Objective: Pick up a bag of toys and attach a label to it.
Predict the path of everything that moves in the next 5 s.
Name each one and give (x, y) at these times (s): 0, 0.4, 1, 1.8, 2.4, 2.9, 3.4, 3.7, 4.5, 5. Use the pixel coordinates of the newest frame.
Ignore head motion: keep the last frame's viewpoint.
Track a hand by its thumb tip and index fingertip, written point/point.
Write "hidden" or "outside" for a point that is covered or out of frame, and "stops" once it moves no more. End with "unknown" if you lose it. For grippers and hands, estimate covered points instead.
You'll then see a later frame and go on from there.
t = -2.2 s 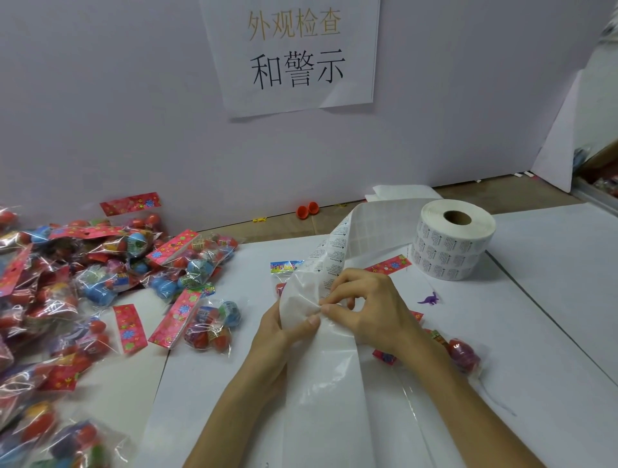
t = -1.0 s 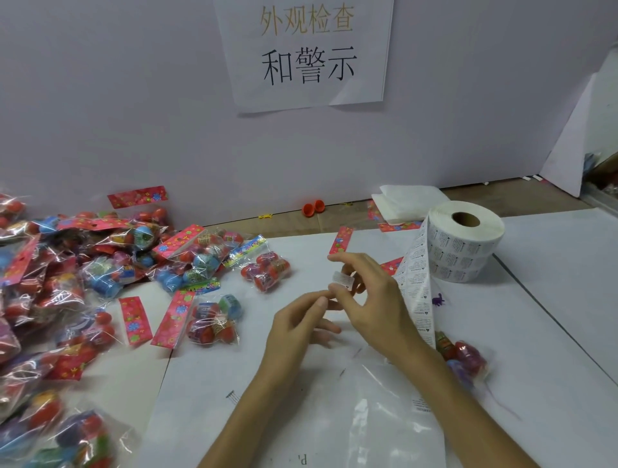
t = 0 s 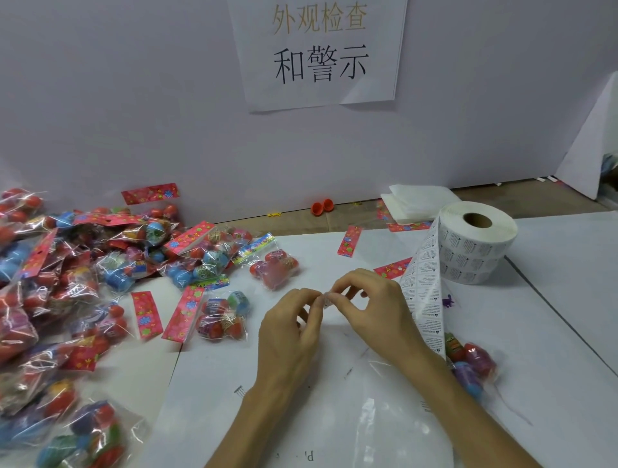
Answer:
toy egg bag with blue header: (270, 263) (270, 263) (300, 242) (305, 269) (307, 272) (307, 272) (308, 271) (314, 271) stops
small white warning label: (325, 299) (334, 285) (347, 277) (354, 271) (336, 287) stops
left hand: (318, 297)/(327, 300) (305, 294)/(288, 259) (290, 235)/(289, 232) (311, 278)/(313, 276) (322, 281)/(323, 273) (325, 282)/(322, 272) (328, 278)/(324, 270) (345, 292)/(326, 268) (338, 283)/(331, 266) (340, 284)/(334, 270)
right hand: (329, 293)/(332, 296) (334, 281)/(342, 287) (349, 279)/(348, 260) (358, 268)/(363, 268) (338, 282)/(346, 279) (339, 283)/(344, 282) (336, 279)/(349, 270) (339, 277)/(347, 275) (340, 280)/(343, 280) (344, 278)/(345, 280)

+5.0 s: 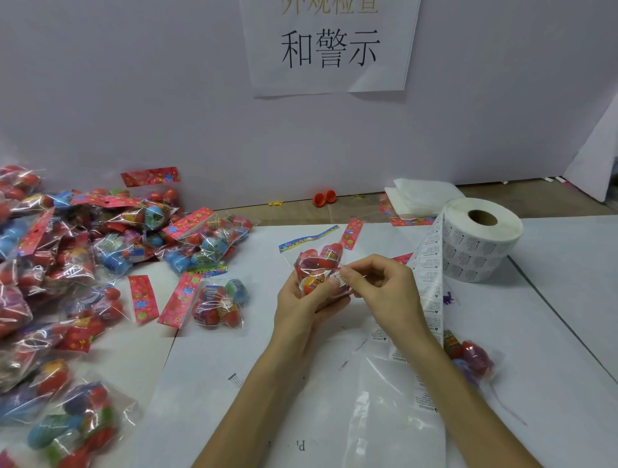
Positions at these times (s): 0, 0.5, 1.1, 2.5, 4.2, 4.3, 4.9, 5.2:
toy egg bag with blue header: (316, 262) (313, 264) (358, 266) hidden hidden hidden hidden hidden
toy egg bag with red header: hidden hidden hidden hidden (260, 219) (269, 213) (328, 277) (322, 282)
left hand: (339, 277)/(333, 262) (329, 278)/(326, 264) (348, 293)/(332, 273) (311, 293)/(319, 291) unknown
right hand: (344, 270)/(344, 273) (339, 278)/(337, 273) (361, 266)/(364, 252) (275, 246)/(285, 210) (267, 241)/(256, 186) (283, 236)/(276, 179) (306, 299)/(328, 237) (339, 261)/(339, 251)

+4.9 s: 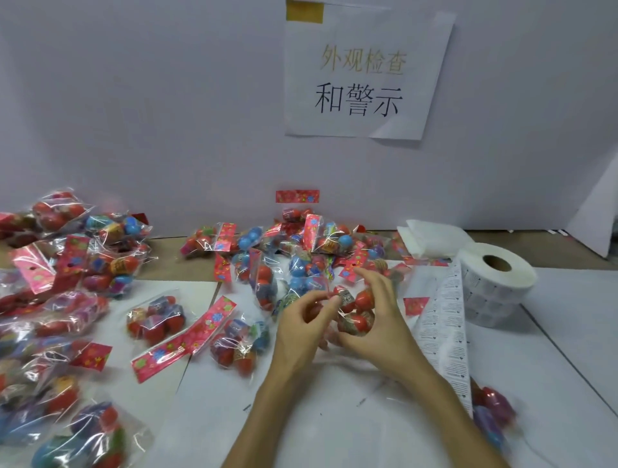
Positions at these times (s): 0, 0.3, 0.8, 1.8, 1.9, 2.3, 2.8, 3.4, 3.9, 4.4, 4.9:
white label backing strip: (444, 352) (444, 352) (444, 352) (444, 352) (444, 352) (444, 352) (444, 352) (444, 352) (444, 352) (444, 352) (395, 354)
toy egg bag with red header: (350, 309) (342, 314) (339, 317) (344, 290) (340, 293) (338, 302) (351, 314) (349, 317) (349, 327) (331, 319) (323, 294)
left hand: (338, 294)/(337, 309) (323, 299)/(332, 307) (345, 323)/(337, 301) (337, 307)/(334, 296) (336, 309)/(332, 300) (336, 324)/(333, 307) (347, 329)/(342, 306) (358, 331)/(352, 321) (353, 311)/(350, 328) (320, 296)/(326, 311) (322, 300)/(317, 269)
right hand: (326, 331)/(351, 270) (360, 295)/(360, 285) (349, 308)/(352, 301) (350, 302)/(352, 286) (345, 307)/(347, 288) (345, 320)/(345, 295) (357, 297)/(356, 297) (354, 300)/(357, 303) (347, 311)/(346, 303) (396, 282)/(409, 264) (396, 295)/(417, 277)

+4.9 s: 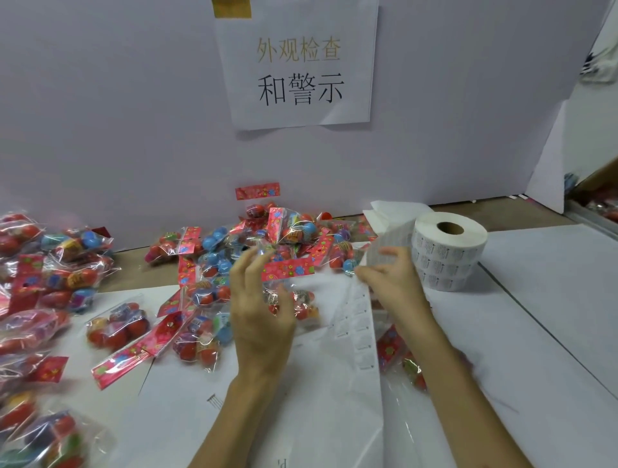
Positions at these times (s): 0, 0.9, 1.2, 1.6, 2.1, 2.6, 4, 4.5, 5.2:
white label backing strip: (350, 323) (337, 302) (322, 310) (317, 314) (322, 309) (322, 309) (372, 337) stops
small white warning label: hidden hidden hidden hidden (321, 278) (322, 278) (331, 261) (311, 279) (312, 272)
left hand: (279, 284)/(268, 252) (327, 298)/(310, 260) (317, 299)/(310, 262) (312, 305)/(308, 263) (311, 302)/(309, 263) (313, 313)/(317, 265) (297, 265)/(335, 287) (302, 282)/(305, 278) (308, 276)/(291, 247)
right hand: (354, 270)/(373, 250) (361, 255)/(378, 227) (311, 289)/(314, 276) (312, 287)/(320, 279) (321, 276)/(328, 279) (326, 280)/(332, 280) (325, 263)/(331, 246) (319, 291)/(305, 256) (318, 274)/(322, 281)

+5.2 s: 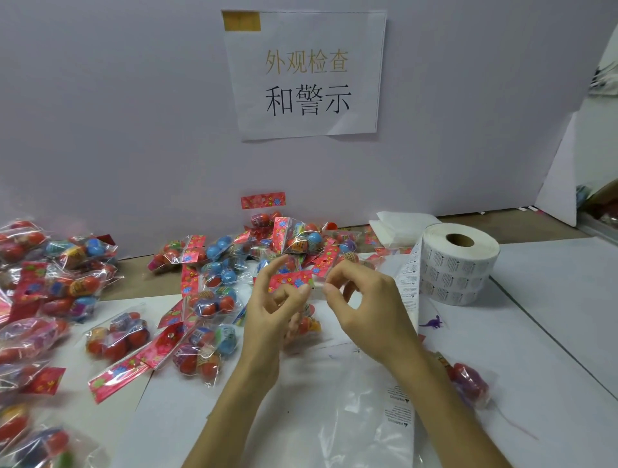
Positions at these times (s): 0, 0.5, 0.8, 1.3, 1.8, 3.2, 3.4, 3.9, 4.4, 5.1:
toy egg bag with red header: (296, 307) (296, 307) (296, 307) (296, 307) (299, 291) (270, 276) (271, 277) (282, 280) (277, 274) (276, 272)
small white warning label: (318, 284) (319, 279) (320, 278) (333, 271) (331, 271) (311, 282) (312, 281) (315, 282) (316, 286) (311, 291)
left hand: (313, 287)/(296, 258) (312, 289)/(318, 280) (315, 291)/(320, 276) (243, 291)/(251, 283) (274, 295)/(275, 291) (301, 284)/(304, 281) (301, 284)/(307, 281) (307, 289)/(311, 296) (307, 288)/(308, 283) (303, 292)/(302, 284)
right hand: (324, 286)/(328, 293) (325, 276)/(326, 275) (326, 277)/(326, 278) (329, 287)/(336, 275) (312, 305)/(328, 264) (312, 283)/(317, 287) (312, 281)/(319, 287) (308, 283)/(329, 286) (310, 284)/(317, 279) (317, 276)/(316, 286)

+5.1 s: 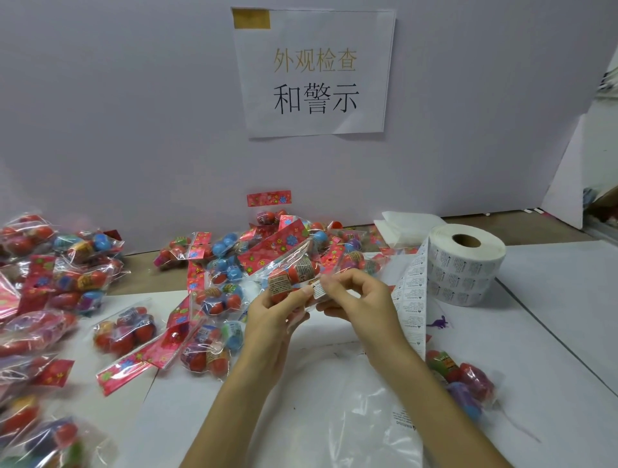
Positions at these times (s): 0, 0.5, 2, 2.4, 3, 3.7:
toy egg bag with red header: (286, 268) (292, 271) (288, 264) (304, 269) (293, 269) (318, 305)
left hand: (311, 290)/(308, 282) (323, 296)/(302, 275) (309, 284)/(298, 274) (299, 276)/(301, 277) (295, 273)/(303, 273) (264, 271)/(290, 285)
right hand: (324, 274)/(323, 284) (322, 280)/(325, 286) (318, 284)/(325, 280) (296, 314)/(293, 313) (314, 288)/(319, 281) (333, 291)/(332, 284)

